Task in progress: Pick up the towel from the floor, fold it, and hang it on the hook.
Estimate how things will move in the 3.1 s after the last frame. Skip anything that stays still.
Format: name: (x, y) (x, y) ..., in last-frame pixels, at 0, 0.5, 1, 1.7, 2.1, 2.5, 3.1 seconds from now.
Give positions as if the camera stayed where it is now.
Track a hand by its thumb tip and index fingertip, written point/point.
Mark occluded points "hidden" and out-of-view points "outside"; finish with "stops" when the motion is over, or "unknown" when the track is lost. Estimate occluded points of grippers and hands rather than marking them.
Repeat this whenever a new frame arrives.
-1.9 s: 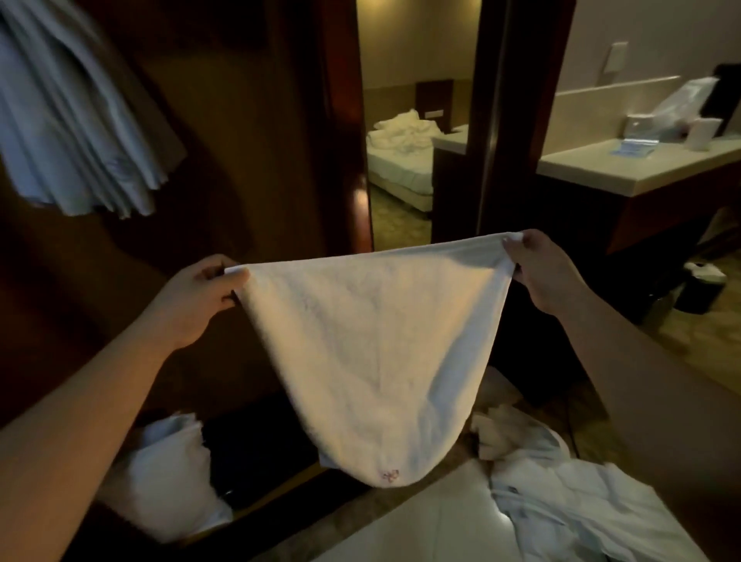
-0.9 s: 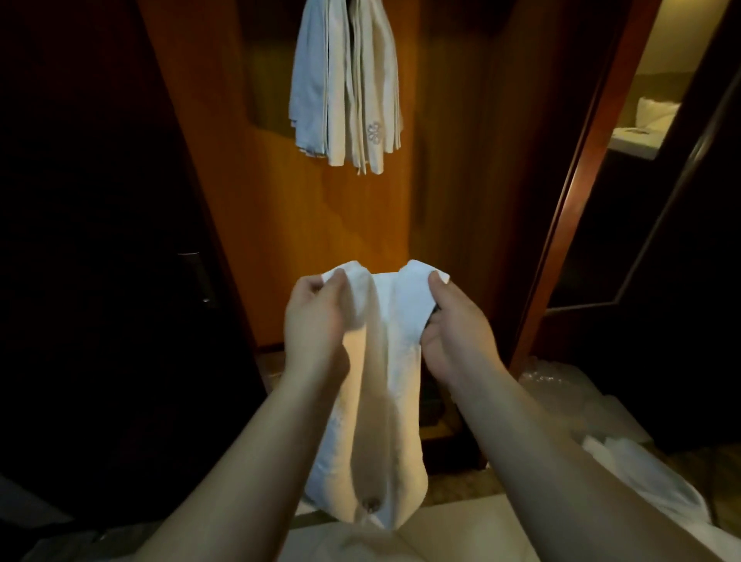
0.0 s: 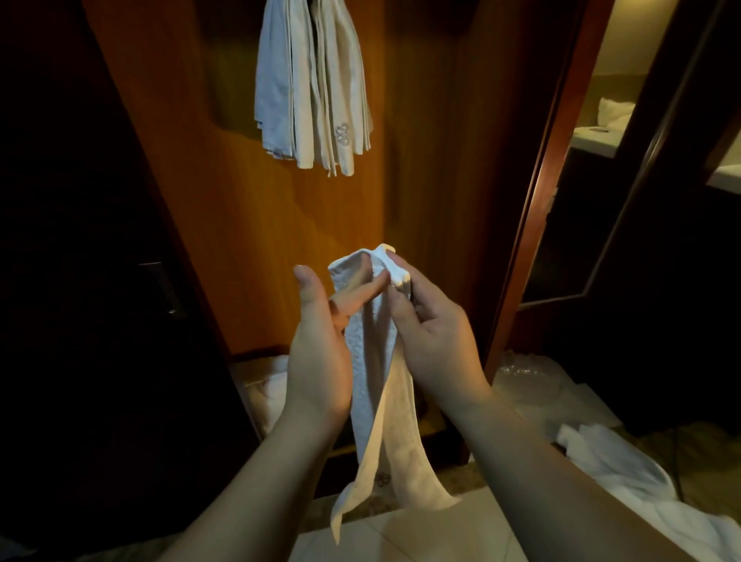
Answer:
white towel with red flower logo: (384, 388) (383, 388) (397, 393) (377, 400) (384, 399) (391, 388) (384, 437)
left hand: (315, 272)/(397, 277) (346, 312)/(341, 283) (311, 315)/(311, 304) (290, 262)/(282, 243) (289, 271)/(284, 276) (328, 311)/(350, 302) (353, 377)/(362, 364)

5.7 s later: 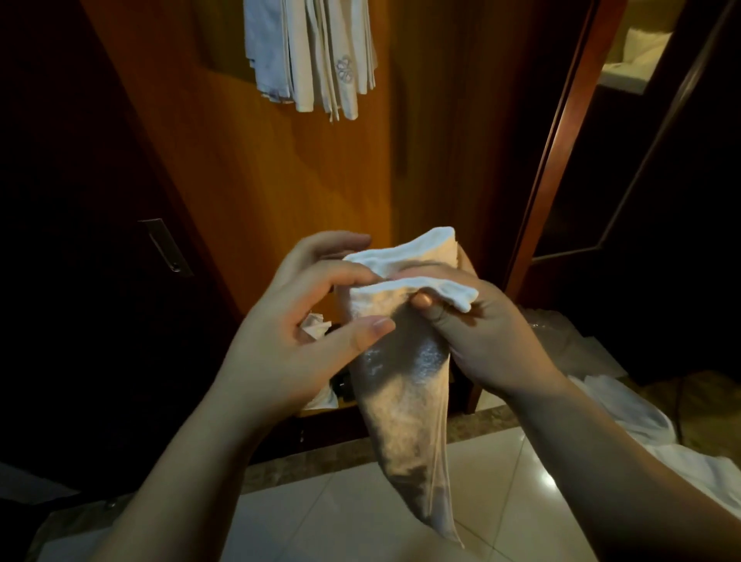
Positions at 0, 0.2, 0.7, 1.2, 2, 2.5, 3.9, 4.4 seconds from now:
white towel with red flower logo: (405, 388) (413, 379) (419, 379) (420, 389) (399, 303) (371, 291) (368, 271) (380, 295)
left hand: (388, 321)/(390, 285) (388, 299)/(371, 297) (399, 268)/(393, 268) (395, 287)/(389, 231) (383, 204)/(384, 203) (338, 142)/(326, 148) (336, 113)/(309, 116) (315, 107)/(297, 110)
right hand: (408, 284)/(383, 270) (401, 300)/(394, 272) (451, 259)/(429, 235) (438, 264)/(404, 223) (446, 223)/(396, 238) (392, 300)/(394, 275) (393, 279)/(402, 284) (412, 258)/(412, 263)

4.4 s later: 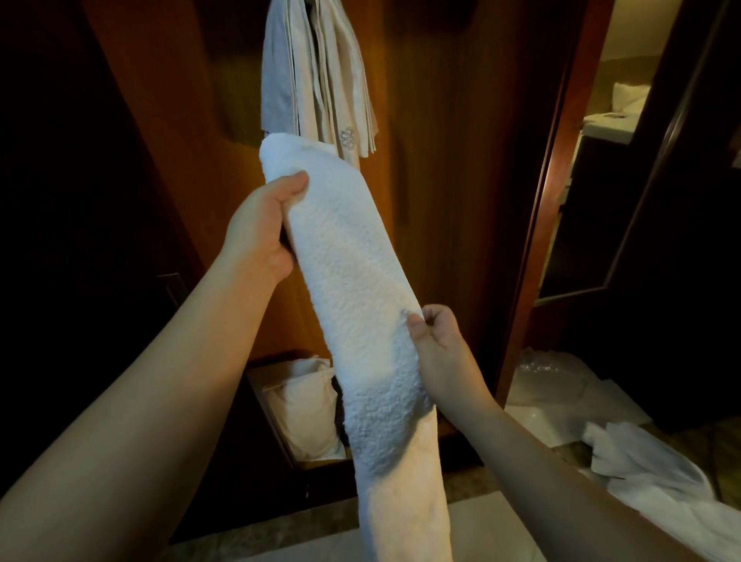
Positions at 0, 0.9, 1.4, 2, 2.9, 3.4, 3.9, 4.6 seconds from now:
white towel with red flower logo: (376, 348) (396, 396) (406, 342) (377, 206) (392, 207) (438, 213) (437, 248) (397, 282)
left hand: (316, 182)/(301, 184) (365, 238)/(350, 249) (342, 297)/(360, 319) (370, 277)/(364, 274) (373, 286)/(367, 285) (323, 288)/(315, 280) (290, 317)/(286, 308) (263, 333)/(269, 316)
right hand: (406, 312)/(407, 316) (413, 407)/(382, 393) (424, 254)/(391, 267) (383, 165)/(368, 185) (394, 163)/(398, 202) (471, 175)/(458, 201) (501, 198)/(490, 211) (489, 221)/(488, 224)

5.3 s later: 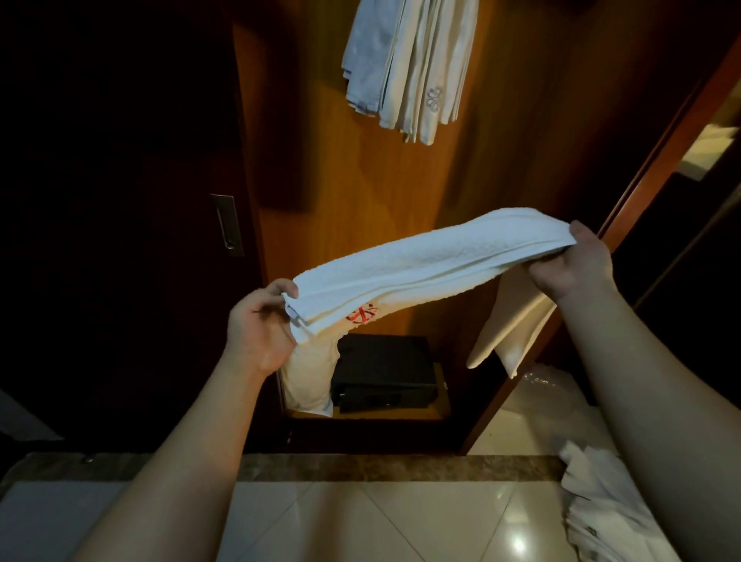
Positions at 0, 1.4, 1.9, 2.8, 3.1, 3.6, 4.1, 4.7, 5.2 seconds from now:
white towel with red flower logo: (457, 257) (433, 84) (434, 10) outside outside outside outside outside outside
left hand: (293, 292)/(296, 300) (359, 73)/(401, 107) outside outside outside outside outside (391, 41)/(381, 62) (437, 184)/(431, 170)
right hand: (566, 225)/(535, 224) (483, 4)/(458, 44) outside/(483, 6) outside outside outside outside (501, 29)/(481, 51) (507, 209)/(520, 184)

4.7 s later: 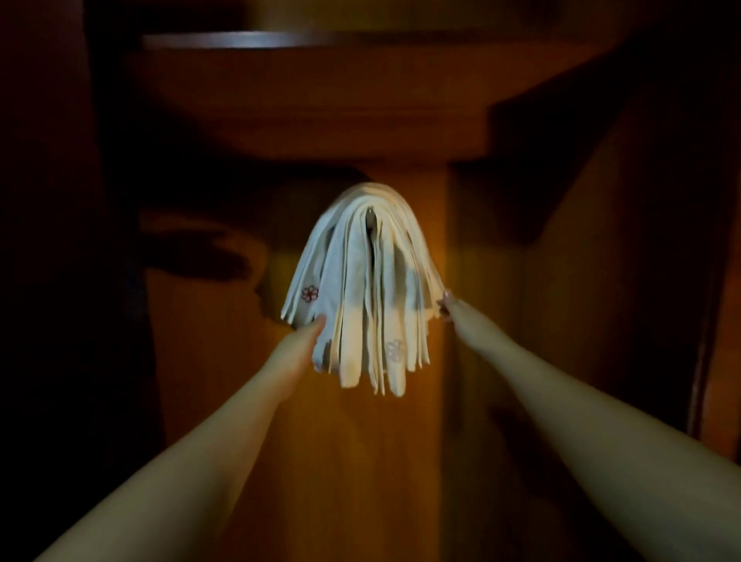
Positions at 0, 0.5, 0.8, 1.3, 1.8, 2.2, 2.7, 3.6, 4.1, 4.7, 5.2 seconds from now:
left hand: (327, 317)/(326, 329) (379, 542)/(379, 488) outside outside unknown
right hand: (443, 290)/(431, 304) outside/(516, 510) outside unknown

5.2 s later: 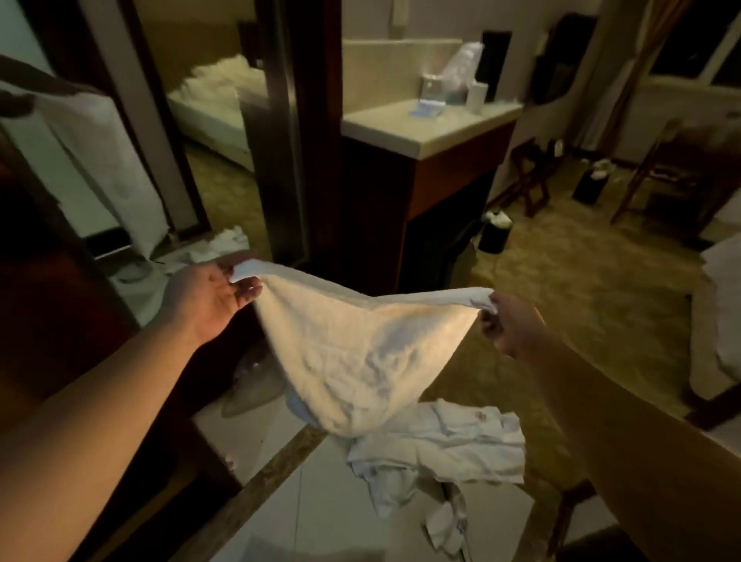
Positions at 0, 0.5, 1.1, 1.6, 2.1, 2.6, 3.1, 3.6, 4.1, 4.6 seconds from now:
white towel with red flower logo: (361, 353) (85, 434) hidden hidden hidden hidden hidden hidden hidden hidden
left hand: (229, 278)/(253, 259) outside unknown
right hand: (488, 301)/(483, 302) (286, 254)/(281, 250) outside outside unknown

